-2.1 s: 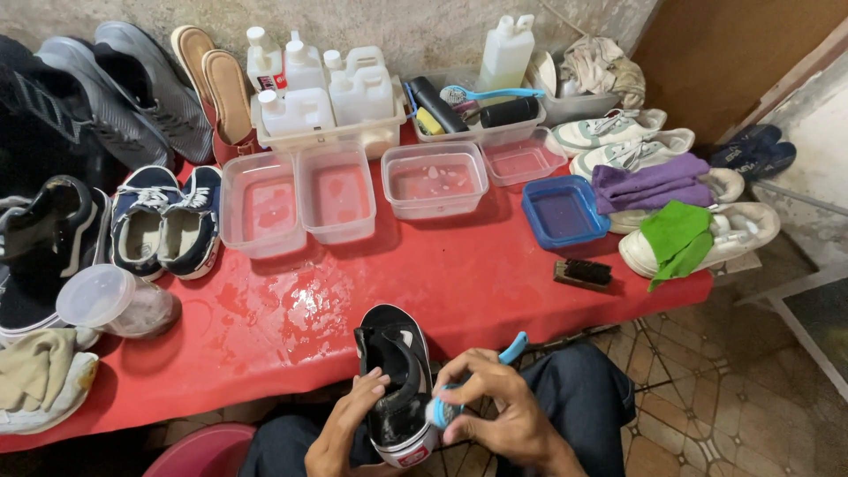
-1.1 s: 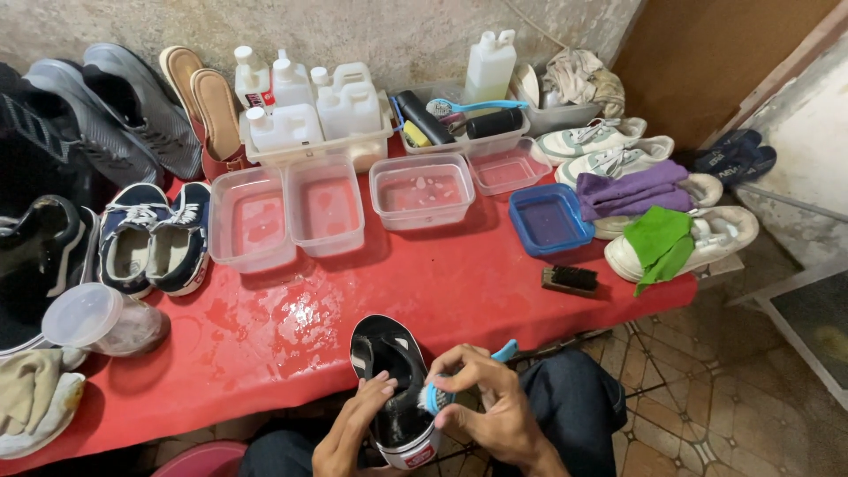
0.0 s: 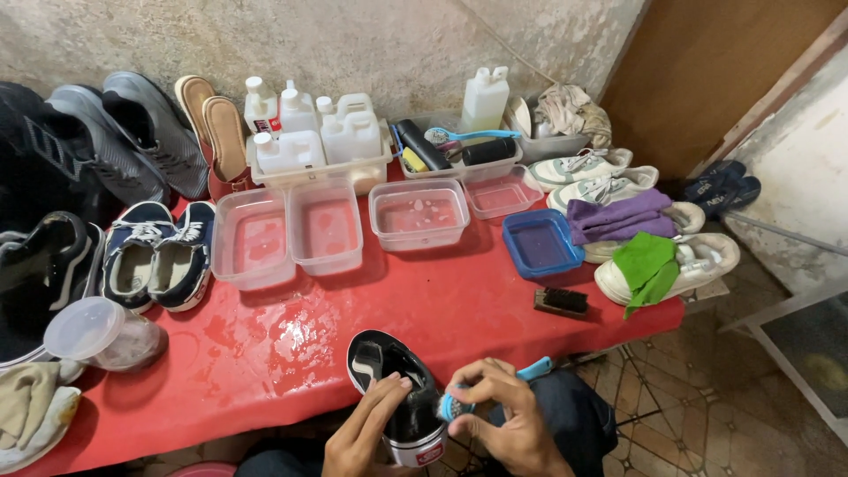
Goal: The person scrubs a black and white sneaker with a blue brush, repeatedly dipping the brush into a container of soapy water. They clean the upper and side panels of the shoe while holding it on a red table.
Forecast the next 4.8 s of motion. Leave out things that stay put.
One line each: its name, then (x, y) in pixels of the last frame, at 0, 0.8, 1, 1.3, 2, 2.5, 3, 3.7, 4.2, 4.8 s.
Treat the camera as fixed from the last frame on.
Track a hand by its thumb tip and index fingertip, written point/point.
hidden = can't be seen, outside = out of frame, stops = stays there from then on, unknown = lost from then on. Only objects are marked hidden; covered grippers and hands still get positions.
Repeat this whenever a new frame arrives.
black and white sneaker: (398, 396) (399, 387) (398, 383) (398, 387) (396, 391) (399, 389) (387, 391) (372, 408) stops
blue long-handled brush: (493, 388) (528, 381) (533, 396) (549, 395) (531, 405) (544, 408) (504, 409) (449, 414) (449, 395) (466, 410)
left hand: (431, 457)/(406, 385) (453, 437)/(427, 373) (464, 439)/(437, 375) (462, 442)/(440, 374) (457, 445)/(427, 370) (465, 446)/(435, 365) (441, 444)/(417, 385) outside/(364, 423) outside/(358, 423) (376, 450)/(381, 399)
right hand: (445, 428)/(455, 407) (450, 427)/(457, 402) (447, 433)/(457, 409) (447, 423)/(458, 403) (443, 432)/(453, 410) (450, 424)/(462, 402) (432, 449)/(442, 421) (412, 467)/(411, 442) (408, 452)/(412, 427) (416, 448)/(423, 420)

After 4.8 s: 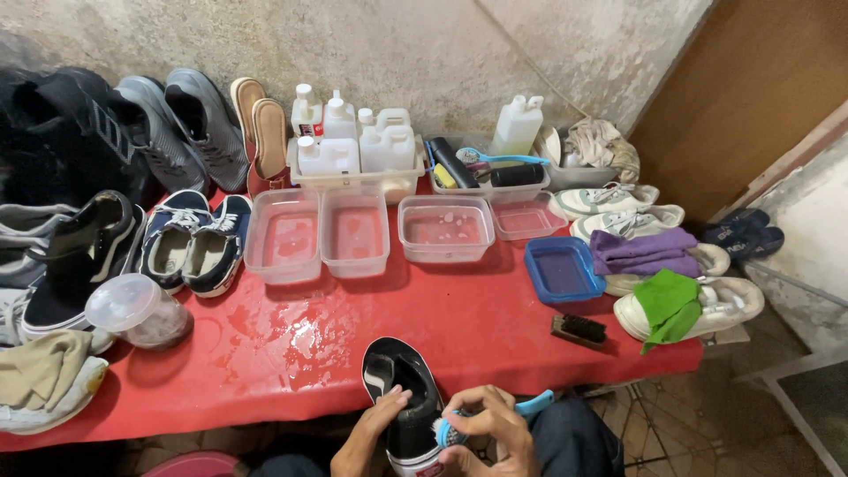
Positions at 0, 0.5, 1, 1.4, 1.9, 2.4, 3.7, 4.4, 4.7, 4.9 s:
black and white sneaker: (405, 408) (419, 393) (420, 389) (414, 393) (400, 382) (406, 357) (363, 343) (363, 350) stops
blue long-handled brush: (494, 417) (548, 430) (552, 441) (526, 391) (563, 311) (509, 265) (489, 243) (589, 277) (592, 263) (584, 282)
left hand: (402, 446)/(408, 398) (463, 444)/(447, 386) (461, 431)/(458, 384) (439, 441)/(414, 376) (413, 426)/(372, 350) (400, 400)/(379, 330) (432, 369)/(416, 329) (428, 384)/(421, 335) (434, 386)/(419, 340) (437, 387)/(417, 340)
right hand: (443, 448)/(450, 422) (453, 433)/(466, 418) (444, 440)/(461, 424) (512, 393)/(517, 369) (596, 291)/(575, 278) (512, 280)/(509, 268) (497, 240)/(486, 231) (597, 278)/(587, 272) (598, 269)/(592, 263) (592, 282)/(585, 275)

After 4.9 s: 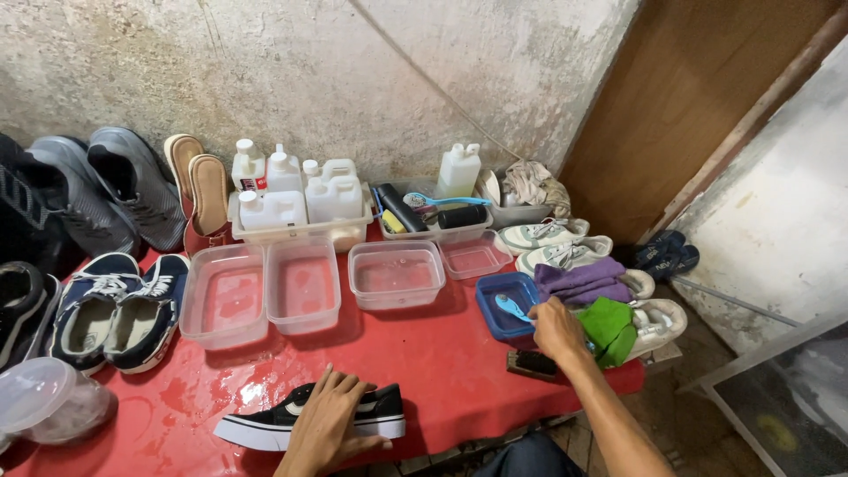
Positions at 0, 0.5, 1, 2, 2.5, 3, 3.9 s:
blue long-handled brush: (531, 321) (463, 392) (455, 390) (446, 391) (451, 399) (451, 390) (439, 387)
left hand: (397, 449)/(372, 399) (390, 450)/(366, 404) (388, 461)/(367, 410) (389, 452)/(395, 394) (391, 447)/(393, 393) (394, 445)/(373, 398) (395, 442)/(364, 399)
right hand: (538, 320)/(531, 313) (467, 395)/(457, 386) (452, 400)/(428, 393) (452, 401)/(428, 396) (398, 417)/(396, 391) (400, 409)/(403, 390) (384, 420)/(382, 398)

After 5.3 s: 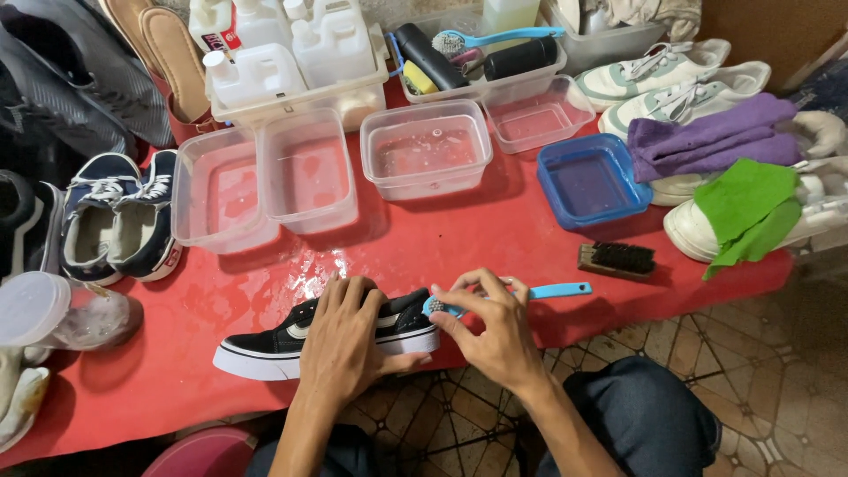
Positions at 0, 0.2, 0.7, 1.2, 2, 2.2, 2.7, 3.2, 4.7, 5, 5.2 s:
black and white sneaker: (329, 337) (327, 339) (325, 338) (323, 342) (331, 336) (324, 348) (333, 357) (341, 353) (346, 349) stops
blue long-handled brush: (506, 298) (491, 303) (481, 305) (484, 304) (528, 286) (515, 294) (499, 296) (499, 303) (496, 310) (510, 303) (508, 305)
left hand: (430, 358)/(379, 313) (428, 359)/(379, 313) (424, 358)/(381, 310) (425, 359)/(380, 311) (426, 367)/(412, 294) (406, 365)/(385, 298) (413, 381)/(393, 317) (427, 375)/(413, 316) (433, 361)/(417, 301) (421, 365)/(406, 302) (444, 368)/(419, 304)
right hand: (426, 323)/(426, 298) (417, 331)/(417, 303) (406, 335)/(404, 309) (407, 332)/(405, 304) (451, 302)/(450, 280) (452, 321)/(445, 294) (431, 334)/(422, 303) (430, 346)/(425, 315) (447, 346)/(438, 314) stops

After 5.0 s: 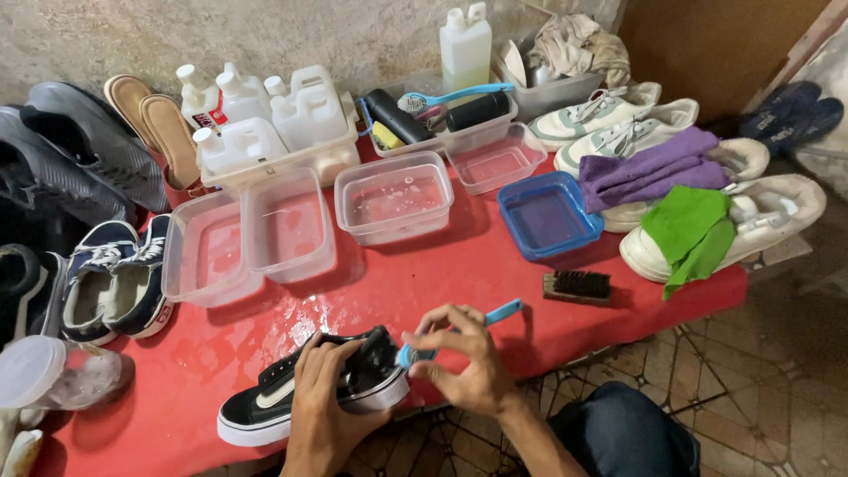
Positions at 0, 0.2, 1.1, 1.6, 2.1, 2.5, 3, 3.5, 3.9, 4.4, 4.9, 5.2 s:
black and white sneaker: (315, 390) (319, 391) (324, 386) (331, 371) (326, 370) (322, 374) stops
blue long-handled brush: (460, 333) (457, 335) (478, 319) (482, 313) (475, 310) (460, 328) (458, 334) (458, 328) (474, 330) (473, 330) (479, 325) (460, 328)
left hand: (389, 399)/(368, 340) (410, 401)/(381, 340) (409, 397)/(391, 334) (423, 387)/(397, 308) (401, 389)/(389, 330) (398, 380)/(388, 329) (399, 400)/(387, 330) stops
right hand: (405, 372)/(399, 346) (404, 375)/(397, 344) (416, 352)/(411, 324) (409, 353)/(408, 327) (401, 348)/(401, 320) (391, 359)/(391, 335) (389, 357)/(393, 333) (395, 365)/(395, 340) (413, 361)/(412, 337) (414, 361)/(416, 337) (416, 350)/(418, 330) (401, 353)/(402, 328)

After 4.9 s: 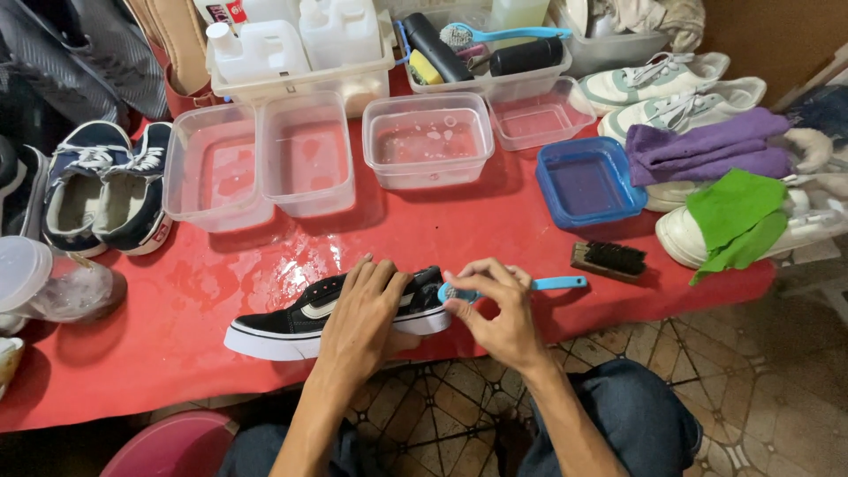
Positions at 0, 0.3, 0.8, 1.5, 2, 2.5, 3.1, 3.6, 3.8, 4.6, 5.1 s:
blue long-handled brush: (513, 288) (495, 288) (492, 285) (492, 289) (493, 291) (484, 288) (490, 284) (508, 278) (512, 281) (515, 290) (509, 288)
right hand: (443, 305)/(446, 285) (428, 305)/(431, 280) (419, 310)/(422, 285) (414, 312)/(416, 284) (415, 314)/(416, 289) (410, 324)/(408, 298) (418, 321)/(414, 293) (438, 303)/(438, 277) (449, 293)/(442, 267) (448, 284)/(448, 256) (443, 284)/(441, 256)

